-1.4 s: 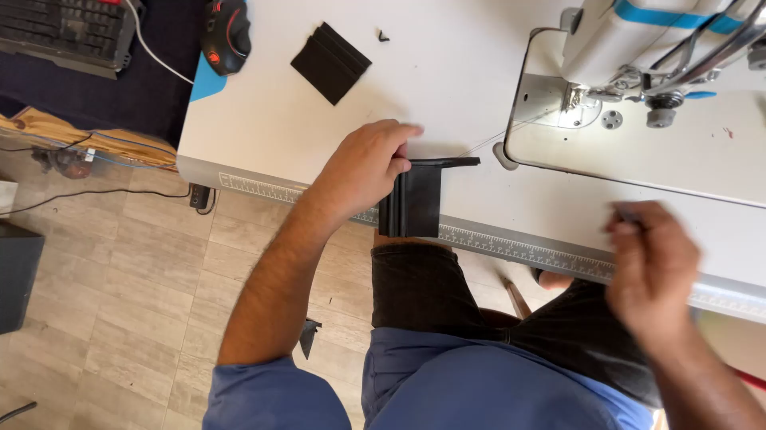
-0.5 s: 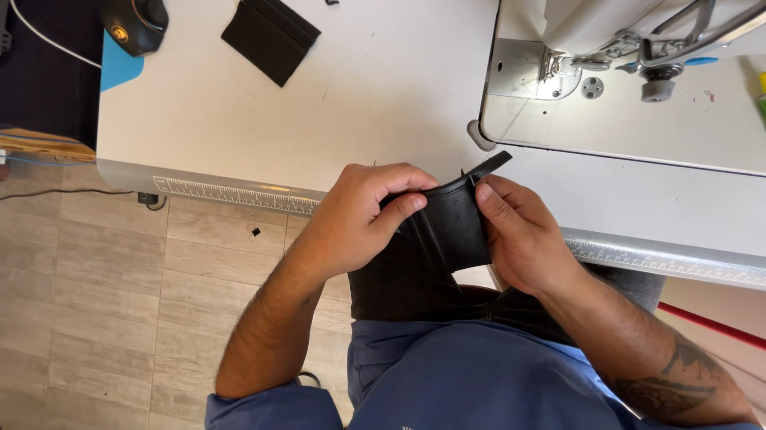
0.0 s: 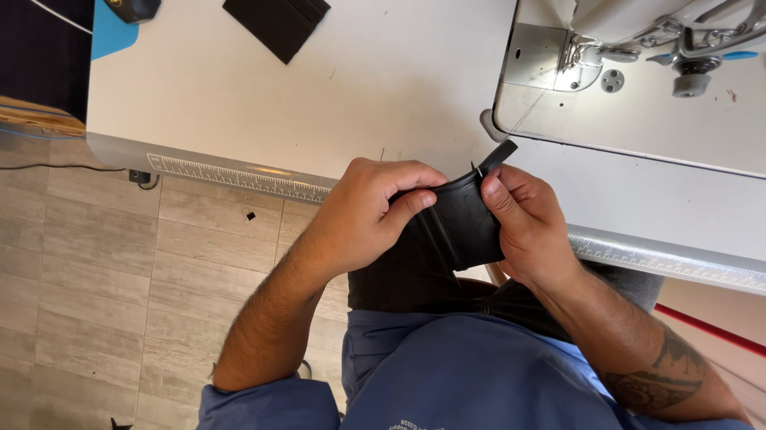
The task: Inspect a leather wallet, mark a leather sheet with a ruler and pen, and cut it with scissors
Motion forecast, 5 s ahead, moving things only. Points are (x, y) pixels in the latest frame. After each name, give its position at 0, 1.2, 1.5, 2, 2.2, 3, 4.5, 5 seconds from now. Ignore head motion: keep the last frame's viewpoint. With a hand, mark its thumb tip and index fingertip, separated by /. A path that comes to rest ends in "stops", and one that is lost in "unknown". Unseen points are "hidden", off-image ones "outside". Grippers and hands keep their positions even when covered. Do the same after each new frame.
black leather wallet panel with bound edge: (455, 225) (465, 262) (446, 260) (502, 217) (511, 208) (513, 258) (502, 258) (472, 254)
black thread snips: (481, 179) (551, 225) (538, 258) (581, 257) (590, 254) (664, 318) (645, 327) (567, 303)
left hand: (435, 192)/(447, 185) (443, 234)/(445, 241) (506, 228)/(482, 230) (601, 154)/(595, 146) (541, 160)/(530, 89) (539, 311)/(511, 309) (522, 322)/(495, 315) (495, 291)/(480, 301)
right hand: (495, 176)/(488, 201) (507, 226)/(513, 223) (501, 262)/(509, 250) (544, 251)/(553, 251) (552, 250)/(562, 248) (635, 328)/(622, 294) (601, 321)/(607, 300) (600, 294)/(530, 286)

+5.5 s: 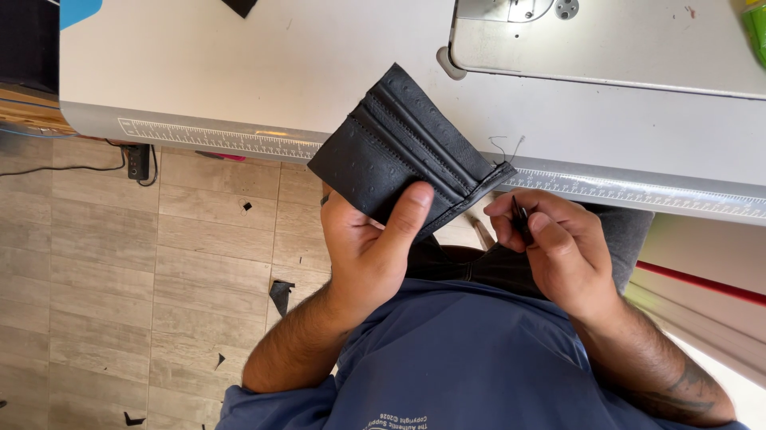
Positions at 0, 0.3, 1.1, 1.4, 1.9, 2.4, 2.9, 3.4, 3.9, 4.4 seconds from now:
black leather wallet panel with bound edge: (402, 155) (402, 161) (414, 175) (413, 173) (417, 169) (379, 155) (376, 165) (383, 195) (425, 175) (418, 167)
black thread snips: (522, 222) (517, 218) (507, 197) (504, 195) (500, 192) (483, 184) (496, 191) (502, 220) (534, 99) (511, 144)
left hand: (419, 189)/(414, 189) (454, 196)/(425, 211) (460, 204)/(435, 205) (458, 201)/(433, 202) (454, 198)/(430, 205) (420, 181)/(404, 191) (398, 183)/(385, 168) (432, 220)/(400, 190) (428, 199)/(428, 201) (427, 192)/(428, 196)
right hand: (534, 215)/(494, 213) (530, 213)/(488, 212) (518, 205)/(485, 198) (514, 201)/(482, 208) (506, 197)/(490, 222) (493, 180)/(472, 203) (499, 190)/(473, 187) (504, 227)/(476, 207) (502, 100)/(503, 111) (474, 144)/(483, 131)

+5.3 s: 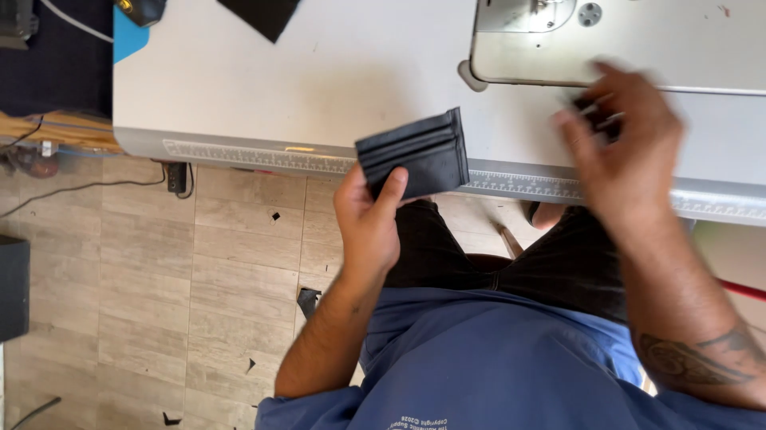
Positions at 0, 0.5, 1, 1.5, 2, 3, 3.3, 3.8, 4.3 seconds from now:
black leather wallet panel with bound edge: (414, 156) (392, 124) (392, 124) (392, 126) (390, 174) (470, 180) (492, 189) (483, 206) (486, 225)
black thread snips: (598, 117) (692, 57) stops
left hand: (401, 169)/(398, 154) (385, 143)/(351, 95) (375, 170)/(320, 93) (382, 130)/(374, 62) (359, 192)/(381, 204) (461, 201)/(428, 192) (492, 213)/(454, 198) (451, 180)/(451, 174) (454, 188)/(450, 199)
right hand: (556, 110)/(590, 64) (598, 100)/(620, 58) (461, 181)/(464, 153) (532, 190)/(544, 173) (535, 187)/(542, 171) (554, 199)/(552, 164) (539, 185)/(538, 173) (522, 189)/(520, 186) (525, 187)/(518, 192)

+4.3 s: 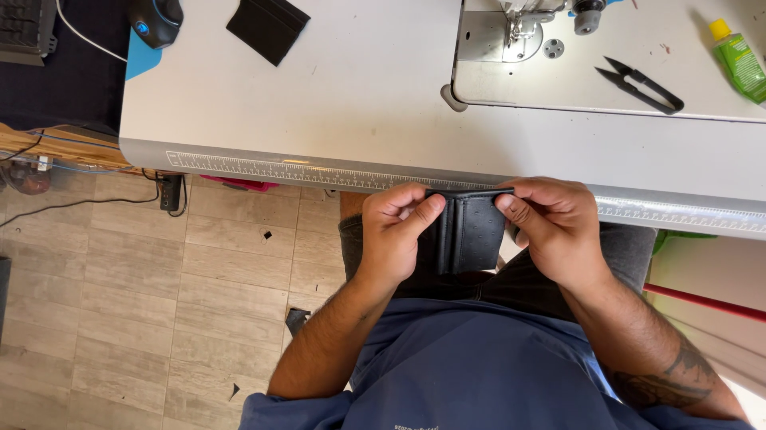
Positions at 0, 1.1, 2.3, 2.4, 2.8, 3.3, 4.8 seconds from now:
black leather wallet panel with bound edge: (467, 231) (518, 251) (494, 294) (494, 298) (496, 337) (510, 345) (486, 323)
left hand: (437, 196)/(434, 207) (481, 238)/(502, 235) (493, 306)/(507, 248) (493, 304)/(505, 253) (506, 343)/(506, 326) (509, 349)/(510, 330) (503, 336)/(505, 304)
right hand: (501, 195)/(494, 200) (518, 265)/(520, 245) (514, 302)/(508, 288) (509, 307)/(511, 291) (502, 349)/(509, 340) (501, 344)/(508, 328) (516, 316)/(516, 302)

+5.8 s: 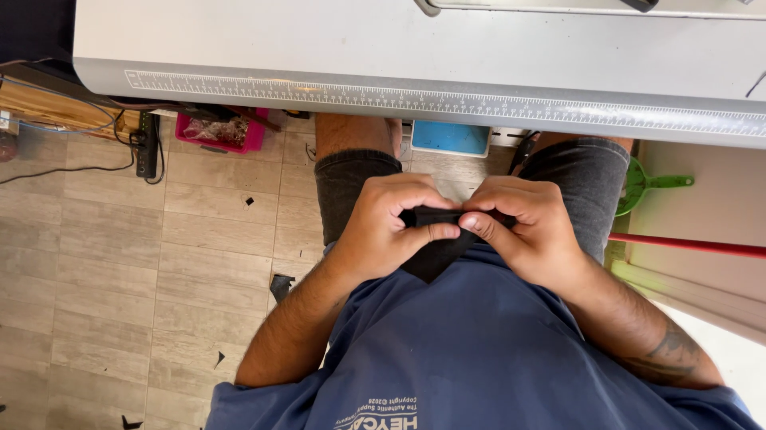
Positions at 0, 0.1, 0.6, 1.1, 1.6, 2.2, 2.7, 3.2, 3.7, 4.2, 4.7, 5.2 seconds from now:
black leather wallet panel with bound edge: (440, 242) (440, 248) (435, 253) (422, 244) (424, 244) (425, 249) (425, 255) (423, 259) (420, 262) (418, 265) (418, 286) (417, 293)
black thread snips: (639, 4) (639, 4) (639, 4) (612, 6) (523, 139) (451, 207) (435, 211) (410, 211) (388, 215) (371, 229) (369, 249) (374, 256)
left hand: (468, 231)/(459, 209) (470, 236)/(460, 216) (460, 235)/(447, 225) (434, 216)/(423, 209) (438, 216)/(426, 210) (441, 242)/(433, 218) (442, 251)/(436, 224) (445, 258)/(438, 228) (445, 260)/(440, 229) (444, 276)/(437, 247) (446, 262)/(432, 267) (442, 268)/(443, 267)
right hand: (463, 213)/(464, 219) (467, 215)/(473, 230) (505, 169)/(501, 191) (609, 18)/(638, 3) (549, 156)/(531, 143) (491, 240)/(484, 203) (483, 250)/(485, 214) (473, 254)/(480, 215) (469, 254)/(476, 217) (460, 275)/(473, 234) (459, 296)/(475, 246) (459, 302)/(475, 260)

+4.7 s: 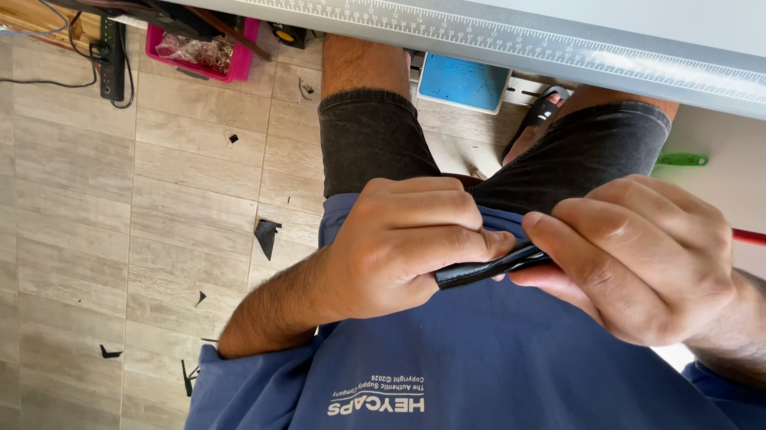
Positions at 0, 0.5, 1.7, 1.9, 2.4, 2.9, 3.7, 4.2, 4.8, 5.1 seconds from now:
black leather wallet panel with bound edge: (473, 270) (469, 277) hidden hidden hidden hidden (462, 219) (487, 222) (488, 228) (488, 233)
black thread snips: (524, 257) (518, 267) (528, 263) (517, 256) (511, 269) (505, 269) (631, 185) (538, 199) (525, 209) (523, 204)
left hand: (514, 244)/(494, 248) (504, 249)/(506, 249) (495, 278)/(511, 244) (489, 261)/(491, 247) (498, 261)/(492, 252) (495, 261)/(486, 250) (454, 200)/(452, 163) (492, 198)/(498, 158) (486, 210)/(494, 194) (486, 208)/(493, 197)
right hand: (510, 281)/(536, 222) (508, 287)/(531, 238) (524, 275)/(547, 225) (518, 276)/(541, 221) (498, 281)/(525, 231) (486, 279)/(515, 230) (575, 214)/(594, 133) (517, 223)/(548, 165) (516, 229)/(543, 172) (516, 227)/(532, 172)

